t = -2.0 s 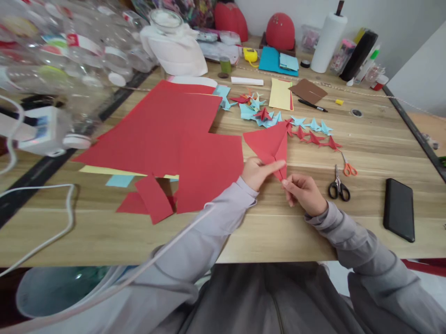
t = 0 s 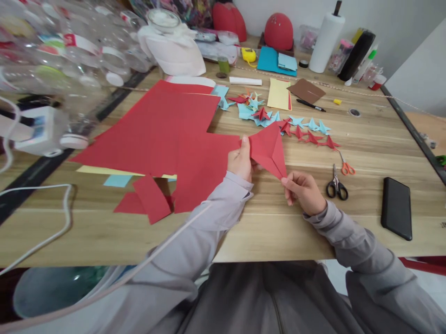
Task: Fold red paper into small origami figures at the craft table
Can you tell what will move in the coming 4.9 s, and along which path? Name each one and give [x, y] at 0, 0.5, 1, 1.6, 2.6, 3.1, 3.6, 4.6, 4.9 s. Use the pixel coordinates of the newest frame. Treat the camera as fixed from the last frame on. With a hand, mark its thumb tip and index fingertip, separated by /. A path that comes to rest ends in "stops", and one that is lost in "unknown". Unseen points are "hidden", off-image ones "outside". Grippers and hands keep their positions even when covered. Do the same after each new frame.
folded red origami paper: [268, 149] [279, 147] [295, 159] [298, 162] [301, 147] [317, 145] [289, 154] [280, 164] [281, 163]
left hand: [252, 133]/[260, 151] [295, 179]/[291, 181] [303, 195]/[294, 196] [303, 197]/[293, 198] [302, 186]/[293, 191] [295, 180]/[289, 171] [275, 171]/[279, 170] [274, 173]/[275, 177] [273, 170]/[273, 173]
right hand: [282, 178]/[288, 188] [290, 171]/[292, 175] [287, 172]/[289, 180] [304, 157]/[297, 169] [290, 175]/[290, 176] [299, 165]/[297, 169] [297, 169]/[298, 155] [290, 171]/[289, 176] [287, 165]/[290, 172]

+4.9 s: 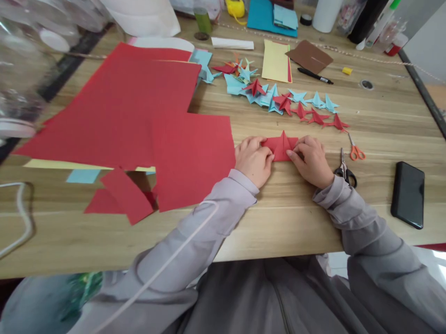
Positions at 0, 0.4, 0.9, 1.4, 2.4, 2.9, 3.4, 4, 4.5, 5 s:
left hand: [271, 156]/[272, 160] [273, 155]/[272, 160] [274, 159]/[271, 164] [274, 159]/[271, 165] [275, 161]/[281, 148] [275, 162]/[283, 148] [275, 158]/[281, 143] [275, 171]/[280, 157] [284, 171]/[286, 155] [285, 174]/[286, 156]
right hand: [288, 151]/[292, 159] [285, 151]/[293, 159] [286, 155]/[295, 165] [287, 156]/[295, 164] [287, 157]/[294, 161] [282, 168]/[280, 164] [279, 176]/[277, 164] [282, 172]/[278, 163] [284, 173]/[280, 164] [303, 170]/[296, 162]

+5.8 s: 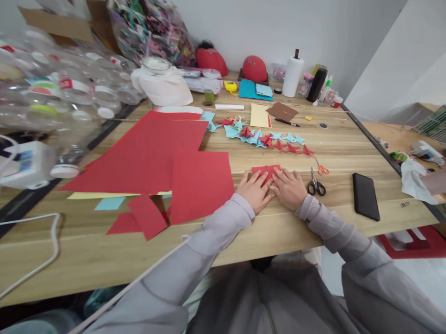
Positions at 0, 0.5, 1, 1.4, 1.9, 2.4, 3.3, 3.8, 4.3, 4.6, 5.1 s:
left hand: [274, 194]/[272, 180] [276, 196]/[271, 182] [275, 196]/[272, 183] [281, 188]/[270, 172] [274, 206]/[268, 184] [271, 182]/[270, 180] [260, 175]/[263, 175] [261, 174]/[266, 174] [266, 177]/[267, 178] [264, 177]/[266, 178] [260, 174]/[264, 176]
right hand: [270, 186]/[270, 175] [263, 175]/[265, 166] [264, 176]/[265, 168] [278, 190]/[274, 181] [276, 188]/[272, 180] [273, 183]/[274, 180] [276, 177]/[271, 180] [270, 176]/[267, 177] [270, 178]/[266, 181] [271, 179]/[268, 182] [273, 174]/[268, 174]

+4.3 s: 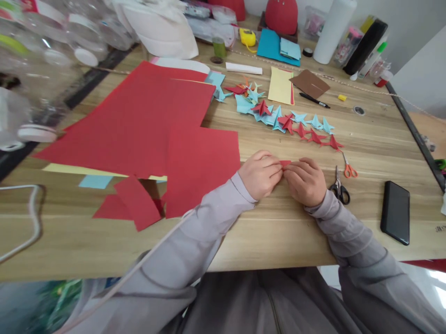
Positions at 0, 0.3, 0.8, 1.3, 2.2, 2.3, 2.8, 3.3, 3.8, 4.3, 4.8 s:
folded red origami paper: [285, 163] [284, 166] [284, 168] [285, 170] [293, 168] [292, 169] [292, 169] [290, 178] [291, 178] [291, 177] [291, 174]
left hand: [283, 175]/[283, 175] [281, 175]/[283, 174] [277, 170]/[280, 172] [282, 170]/[281, 175] [283, 173]/[286, 153] [284, 177]/[287, 150] [288, 170]/[280, 168] [289, 173]/[284, 173] [288, 175]/[284, 175] [294, 184]/[284, 181] [288, 167]/[283, 171]
right hand: [288, 175]/[282, 177] [289, 176]/[284, 179] [292, 171]/[285, 168] [287, 175]/[284, 174] [296, 171]/[290, 167] [296, 172]/[291, 169] [296, 179]/[289, 175] [289, 176]/[290, 177] [287, 179]/[290, 178] [282, 187]/[287, 180] [283, 185]/[285, 179]

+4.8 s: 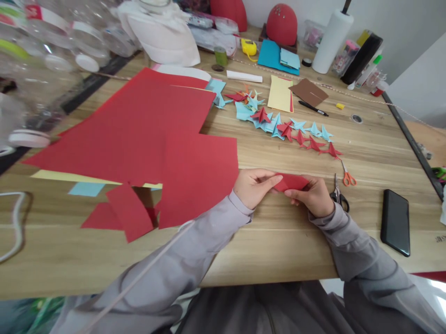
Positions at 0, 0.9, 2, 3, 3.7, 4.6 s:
folded red origami paper: [290, 183] [287, 180] [287, 181] [285, 182] [282, 196] [278, 199]
left hand: [287, 176]/[282, 180] [285, 170]/[278, 181] [281, 167]/[277, 175] [278, 174]/[277, 169] [279, 182]/[283, 182] [278, 180]/[281, 182]
right hand: [282, 194]/[284, 187] [285, 193]/[283, 187] [295, 186]/[280, 183] [295, 180]/[289, 188] [288, 185]/[283, 187] [288, 191]/[279, 184]

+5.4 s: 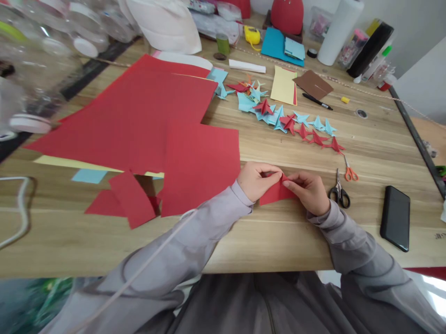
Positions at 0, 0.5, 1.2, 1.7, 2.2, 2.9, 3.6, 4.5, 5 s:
left hand: [281, 173]/[286, 176] [287, 176]/[285, 177] [285, 174]/[282, 175] [287, 176]/[285, 176] [289, 174]/[285, 173] [289, 174]/[286, 176] [289, 171]/[284, 179] [291, 177]/[283, 181] [293, 179]/[284, 182]

